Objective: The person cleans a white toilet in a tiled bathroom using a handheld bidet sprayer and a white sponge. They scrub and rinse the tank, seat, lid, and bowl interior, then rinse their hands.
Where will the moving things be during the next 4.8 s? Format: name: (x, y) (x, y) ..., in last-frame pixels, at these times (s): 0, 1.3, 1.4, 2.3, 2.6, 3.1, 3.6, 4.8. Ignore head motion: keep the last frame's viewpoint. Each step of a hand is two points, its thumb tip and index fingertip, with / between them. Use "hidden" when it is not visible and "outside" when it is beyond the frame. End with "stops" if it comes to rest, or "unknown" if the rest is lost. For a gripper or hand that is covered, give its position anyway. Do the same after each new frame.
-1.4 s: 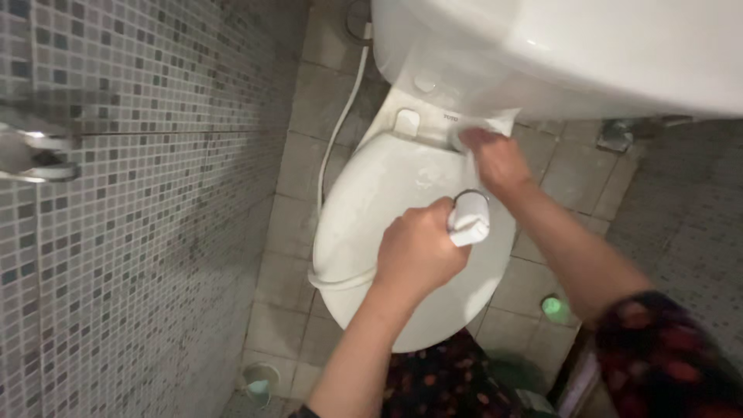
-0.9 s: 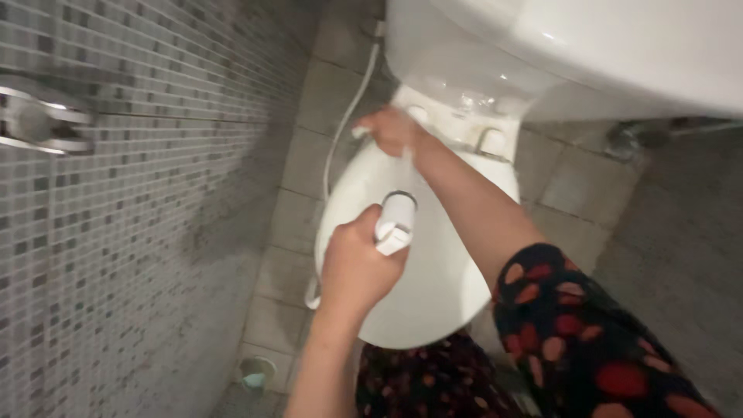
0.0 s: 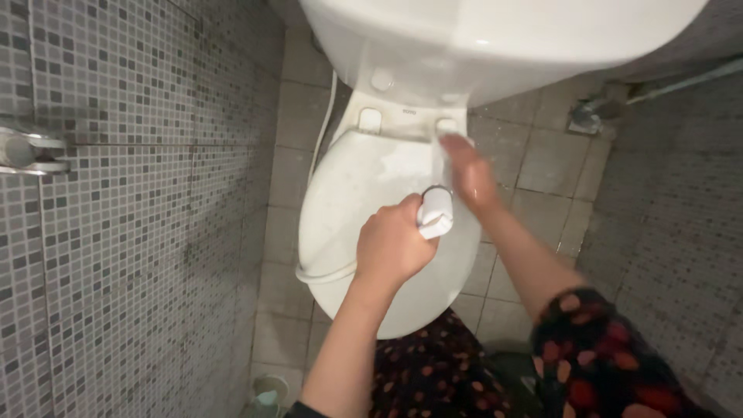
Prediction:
white handheld bidet sprayer: (435, 214) (345, 304) (340, 317) (315, 367) (335, 372) (426, 364) (451, 377) (375, 392)
round white sponge: hidden hidden (413, 216) (370, 192) (357, 185) (427, 191) hidden hidden
left hand: (433, 225)/(422, 219) (346, 308)/(338, 303) (342, 319)/(334, 316) (316, 371)/(309, 365) (335, 376)/(328, 369) (424, 372)/(413, 364) (451, 382)/(440, 373) (378, 396)/(370, 386)
right hand: (460, 166)/(444, 144) (370, 246)/(356, 224) (400, 215)/(390, 194) (336, 301)/(323, 295) (353, 206)/(345, 192) (418, 211)/(419, 193) (444, 224)/(443, 204) (391, 309)/(380, 290)

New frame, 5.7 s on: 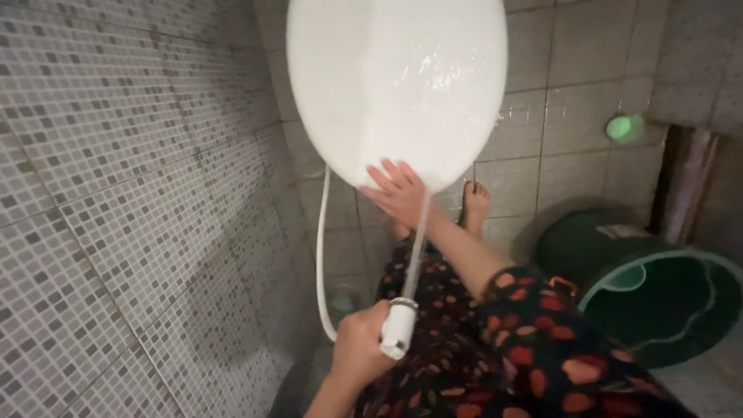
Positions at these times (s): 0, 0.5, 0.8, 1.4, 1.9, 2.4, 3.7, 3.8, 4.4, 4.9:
white handheld bidet sprayer: (397, 329) (413, 295) (410, 291) (440, 373) (440, 407) (428, 406) outside outside (473, 283) (544, 290)
round white sponge: hidden (411, 200) (444, 249) (545, 398) outside outside outside stops
left hand: (402, 325)/(389, 324) (425, 297)/(414, 290) (423, 295)/(413, 283) (453, 378)/(443, 363) (450, 417)/(439, 397) (441, 417)/(433, 394) outside/(483, 415) outside (479, 302)/(441, 280) (517, 155)/(523, 175)
right hand: (384, 198)/(369, 183) (402, 185)/(393, 166) (431, 109)/(432, 81) (401, 153)/(399, 171) (416, 182)/(410, 188) (438, 216)/(451, 198) (434, 216)/(422, 206) (413, 216)/(400, 213) (460, 304)/(448, 278) (523, 307)/(519, 305)

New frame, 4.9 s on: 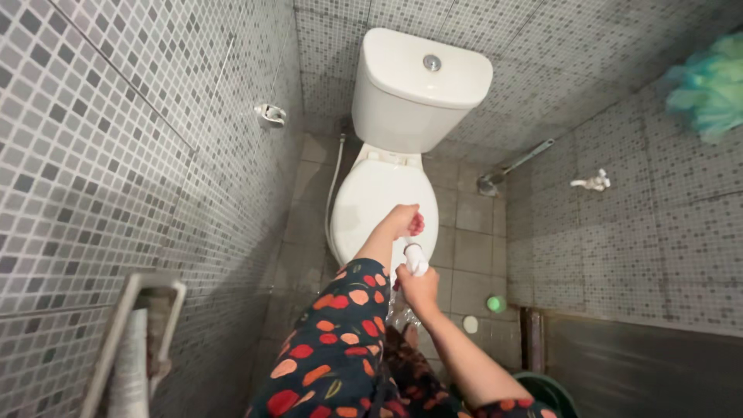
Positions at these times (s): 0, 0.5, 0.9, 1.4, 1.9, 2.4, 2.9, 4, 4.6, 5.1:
white handheld bidet sprayer: (416, 259) (409, 258) (423, 192) (394, 170) (448, 176) (530, 195) (512, 215) (489, 290) (448, 377) outside
left hand: (422, 204)/(424, 219) (408, 198)/(405, 210) (340, 231)/(335, 228) (255, 339)/(253, 333) (250, 366)/(251, 359) (310, 377)/(309, 370) (337, 413)/(335, 408) (346, 315)/(345, 307) (378, 314)/(379, 292) (382, 303)/(382, 296)
right hand: (401, 267)/(400, 274) (395, 262)/(399, 269) (402, 199)/(398, 204) (381, 172)/(378, 180) (426, 178)/(422, 187) (514, 196)/(511, 204) (495, 225)/(493, 235) (467, 294)/(466, 302) (430, 380)/(431, 385) outside

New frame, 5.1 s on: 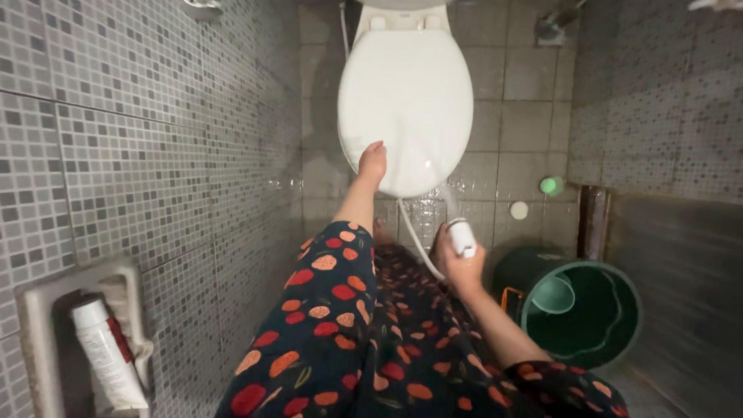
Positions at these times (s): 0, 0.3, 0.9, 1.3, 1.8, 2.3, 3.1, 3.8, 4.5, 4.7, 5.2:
white handheld bidet sprayer: (462, 238) (452, 240) (456, 253) (475, 266) (523, 226) (438, 178) (399, 63) (411, 22) (413, 61) (421, 67) (458, 65)
white toilet lid: (405, 110) (405, 110) (444, 105) (440, 106) (419, 110) (393, 111) outside outside stops
left hand: (383, 146)/(382, 141) (383, 166)/(383, 161) (398, 166)/(396, 160) (411, 183)/(410, 186) (402, 189)/(412, 192) (374, 179)/(382, 182) outside (313, 28)/(320, 25) (330, 295)/(330, 286) (343, 295)/(338, 286) (343, 290)/(339, 282)
right hand: (439, 243)/(442, 244) (432, 245)/(438, 244) (451, 257)/(453, 258) (465, 266)/(467, 267) (495, 224)/(495, 227) (427, 177)/(428, 181) (367, 67)/(369, 77) (382, 30)/(383, 39) (390, 79)/(393, 89) (400, 85)/(402, 97) (435, 76)/(437, 89)

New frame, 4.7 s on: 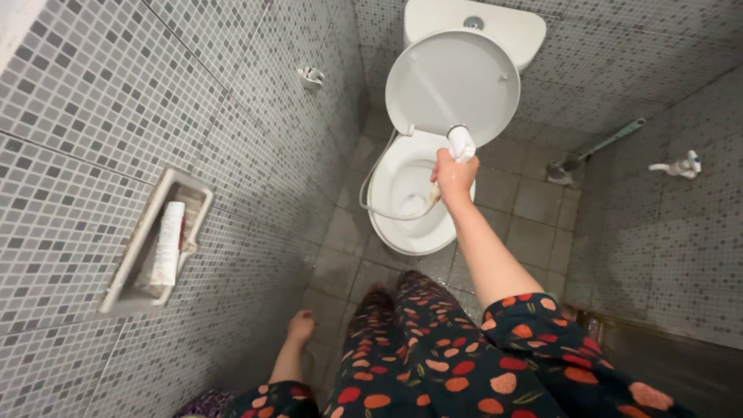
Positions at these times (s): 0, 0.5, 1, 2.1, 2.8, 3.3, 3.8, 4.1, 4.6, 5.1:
white handheld bidet sprayer: (461, 144) (486, 153) (518, 155) (415, 160) (395, 139) (402, 169) (448, 202) (409, 187) (414, 194) (420, 147)
left hand: (315, 313)/(315, 305) (318, 308)/(318, 301) (363, 221)/(364, 213) (398, 191)/(407, 169) (377, 169)/(382, 146) (381, 194)/(383, 171) (414, 218)/(422, 202) (385, 211)/(389, 194) (391, 217)/(396, 201) (388, 175)/(394, 153)
right hand: (442, 150)/(439, 158) (468, 155)/(466, 164) (494, 158)/(491, 166) (391, 156)/(396, 161) (380, 144)/(380, 148) (384, 174)/(388, 176) (428, 201)/(429, 204) (391, 192)/(395, 195) (400, 197)/(405, 201) (396, 150)/(396, 155)

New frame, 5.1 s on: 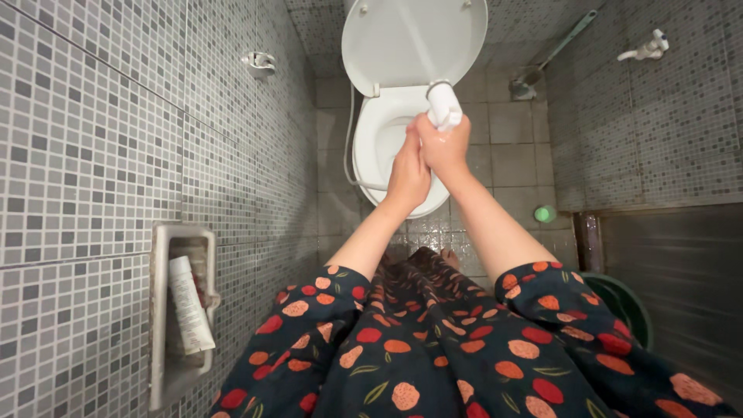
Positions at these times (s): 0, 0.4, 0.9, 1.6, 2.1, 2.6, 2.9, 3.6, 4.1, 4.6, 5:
white handheld bidet sprayer: (443, 107) (461, 96) (491, 80) (524, 31) (489, 104) (522, 138) (493, 151) (449, 224) (414, 253) (402, 256) (421, 270)
left hand: (421, 149)/(417, 124) (436, 138)/(433, 109) (459, 121)/(458, 91) (494, 76)/(490, 53) (480, 143)/(469, 125) (504, 172)/(495, 161) (481, 188)/(472, 175) (442, 256)/(436, 242) (405, 284)/(401, 268) (399, 286)/(397, 272) (414, 303)/(409, 284)
right hand: (419, 120)/(419, 125) (436, 107)/(433, 111) (464, 90)/(462, 97) (495, 47)/(496, 50) (474, 117)/(477, 120) (501, 151)/(500, 154) (475, 165)/(474, 164) (437, 236)/(440, 237) (401, 264)/(404, 264) (392, 270)/(399, 269) (409, 282)/(412, 281)

